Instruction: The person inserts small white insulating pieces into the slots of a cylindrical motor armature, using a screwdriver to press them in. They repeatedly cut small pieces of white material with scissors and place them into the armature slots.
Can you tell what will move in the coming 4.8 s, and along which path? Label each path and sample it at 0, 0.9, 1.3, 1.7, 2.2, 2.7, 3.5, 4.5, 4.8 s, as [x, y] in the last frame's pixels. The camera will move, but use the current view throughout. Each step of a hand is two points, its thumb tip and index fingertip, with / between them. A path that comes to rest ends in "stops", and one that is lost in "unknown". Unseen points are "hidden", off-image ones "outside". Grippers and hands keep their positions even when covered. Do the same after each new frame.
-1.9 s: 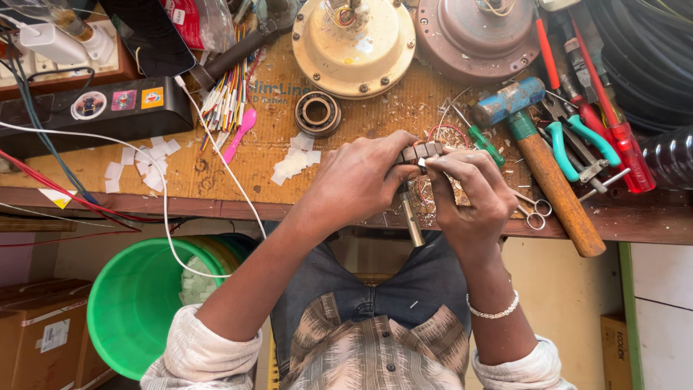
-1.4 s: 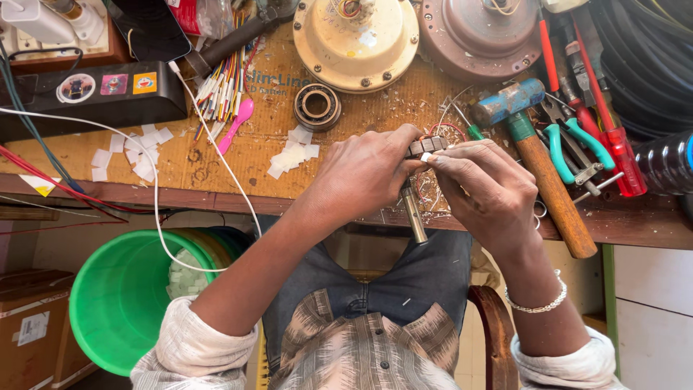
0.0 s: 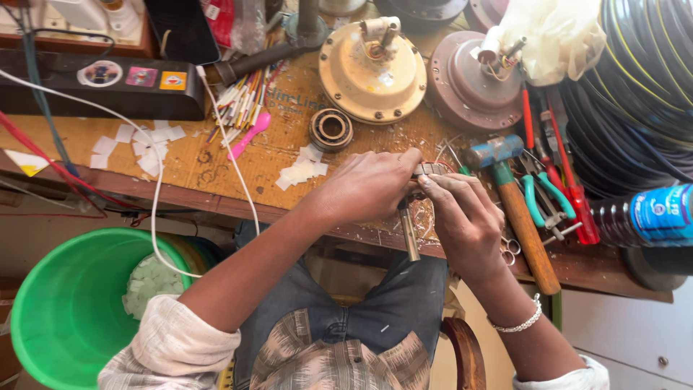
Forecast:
copper-wound motor armature with shaft: [424, 177] [413, 199] [403, 205] [412, 192] [395, 198] [388, 209] [390, 212] [404, 172] [399, 168]
steel scissors: [507, 247] [507, 247] [507, 247] [507, 247] [507, 247] [507, 247] [507, 247] [487, 208] [482, 217]
small white insulating piece: [422, 178] [416, 203] [409, 209] [422, 198] [415, 206] [413, 213] hidden hidden hidden
left hand: [415, 188]/[407, 168] [407, 212]/[419, 181] [394, 205]/[414, 177] [413, 200]/[423, 170] [410, 213]/[403, 184] [409, 218]/[398, 193] [410, 231]/[396, 204] [412, 186]/[431, 157] [339, 169]/[325, 135]
right hand: [435, 190]/[425, 175] [420, 210]/[432, 171] [420, 213]/[424, 181] [425, 205]/[431, 165] [418, 213]/[425, 175] [418, 218]/[421, 182] [411, 225]/[416, 194] [487, 210]/[493, 202] [496, 251]/[501, 241]

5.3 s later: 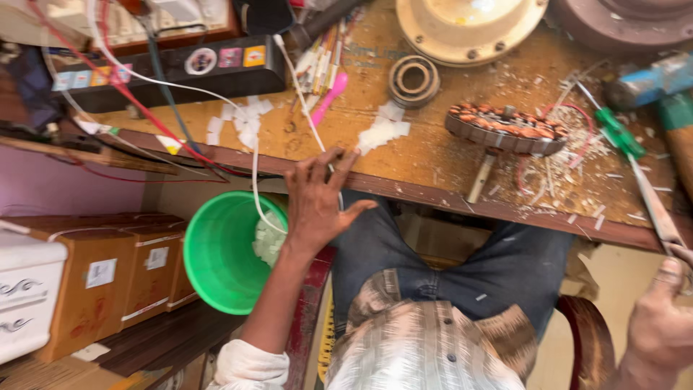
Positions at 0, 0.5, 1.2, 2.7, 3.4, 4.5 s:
steel scissors: [660, 217] [670, 239] [476, 286] [457, 276] [451, 278] [646, 180]
small white insulating piece: hidden [369, 200] [439, 237] [437, 234] [445, 238] [449, 276]
left hand: [373, 204]/[354, 153] [366, 202]/[368, 198] [430, 236]/[432, 228] [430, 229]/[435, 223] [441, 234]/[441, 227] [439, 273]/[445, 269]
right hand: [667, 275]/[669, 262] [664, 292]/outside [452, 343]/[451, 307] [435, 336]/[431, 296] [432, 344]/[429, 306] [679, 219]/[685, 179]

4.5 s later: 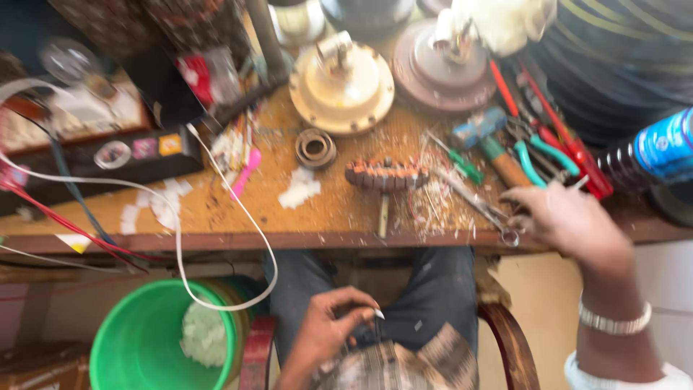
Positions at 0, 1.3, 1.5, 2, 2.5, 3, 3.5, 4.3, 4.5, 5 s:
small white insulating piece: [379, 314] [390, 284] [386, 278] [401, 274] [399, 278] [394, 295] [400, 304] [392, 300] [387, 296] [381, 271]
left hand: [371, 314]/[375, 309] [386, 283]/[379, 287] [386, 281]/[378, 282] [401, 284]/[395, 272] [395, 284]/[395, 279] [394, 301]/[385, 293] [396, 304]/[390, 306] [388, 304]/[376, 301] [386, 297]/[375, 300] [375, 276]/[370, 274]
right hand: [511, 226]/[505, 200] [396, 289]/[396, 277] [394, 277]/[393, 271] [404, 268]/[408, 257] [402, 271]/[408, 267] [393, 299]/[402, 293] [398, 311]/[411, 304] [399, 302]/[403, 292] [397, 299]/[397, 288] [385, 273]/[387, 267]

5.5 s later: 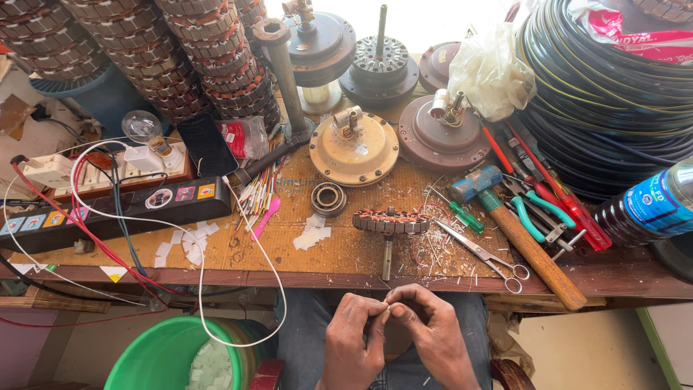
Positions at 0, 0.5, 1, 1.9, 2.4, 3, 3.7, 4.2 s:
small white insulating piece: [388, 305] [395, 311] [389, 331] [438, 309] [444, 241] [411, 227] [399, 226] [396, 230]
left hand: [385, 312]/[379, 308] [390, 318]/[386, 312] [393, 343]/[387, 321] [405, 291]/[397, 250] [400, 232]/[394, 181] [399, 240]/[405, 196] [393, 238]/[402, 203] [393, 237]/[398, 211]
right hand: [393, 308]/[391, 301] [396, 313]/[400, 308] [396, 329]/[399, 323] [445, 312]/[445, 304] [446, 238]/[453, 237] [420, 226]/[418, 220] [405, 230]/[406, 220] [407, 234]/[402, 225]

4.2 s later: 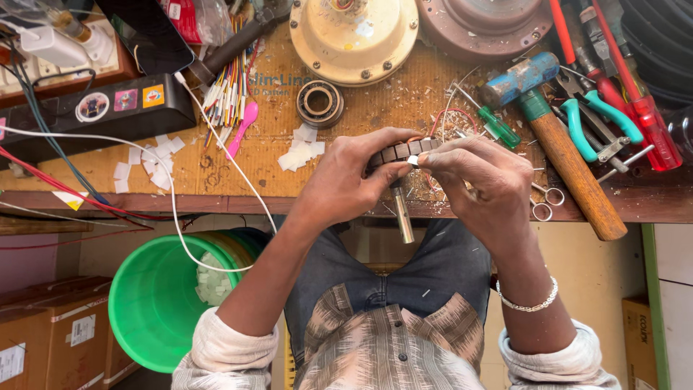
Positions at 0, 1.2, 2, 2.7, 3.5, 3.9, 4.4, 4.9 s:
copper-wound motor armature with shaft: [398, 157] [397, 193] [390, 194] [397, 186] [387, 143] stops
steel scissors: [536, 193] [536, 193] [536, 193] [536, 193] [486, 167] [507, 173] [516, 180] [522, 178]
small white insulating piece: [414, 160] [413, 202] [400, 203] hidden hidden hidden hidden hidden
left hand: [408, 169]/[418, 131] [409, 216]/[414, 165] [409, 211]/[377, 183] [415, 206]/[389, 186] [315, 183]/[290, 146] [295, 225]/[268, 180] [297, 227]/[281, 193] [297, 224]/[291, 187]
right hand: [428, 165]/[424, 156] [413, 206]/[422, 172] [406, 208]/[397, 177] [415, 205]/[405, 172] [495, 184]/[496, 167] [545, 217]/[549, 209] [549, 224]/[560, 212] [545, 223]/[560, 198]

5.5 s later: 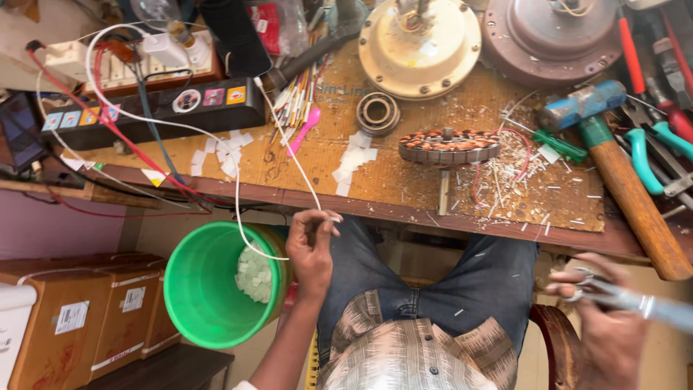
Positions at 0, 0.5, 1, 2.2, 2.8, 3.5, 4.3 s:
steel scissors: [639, 303] [484, 271] [443, 273] [472, 262] [442, 273] [448, 272] [594, 187]
small white insulating piece: [335, 218] [409, 244] [434, 232] [422, 235] [435, 237] [441, 235] [446, 269]
left hand: [330, 218]/[326, 215] [399, 241]/[405, 237] [429, 226]/[431, 225] [417, 228]/[421, 215] [430, 231]/[433, 231] [438, 227]/[441, 226] [439, 269]/[438, 262]
right hand: [564, 284]/[581, 257] [449, 311]/[449, 293] [432, 342]/[423, 308] [447, 320]/[441, 289] [427, 344]/[418, 302] [434, 336]/[431, 312] [618, 229]/[616, 213]

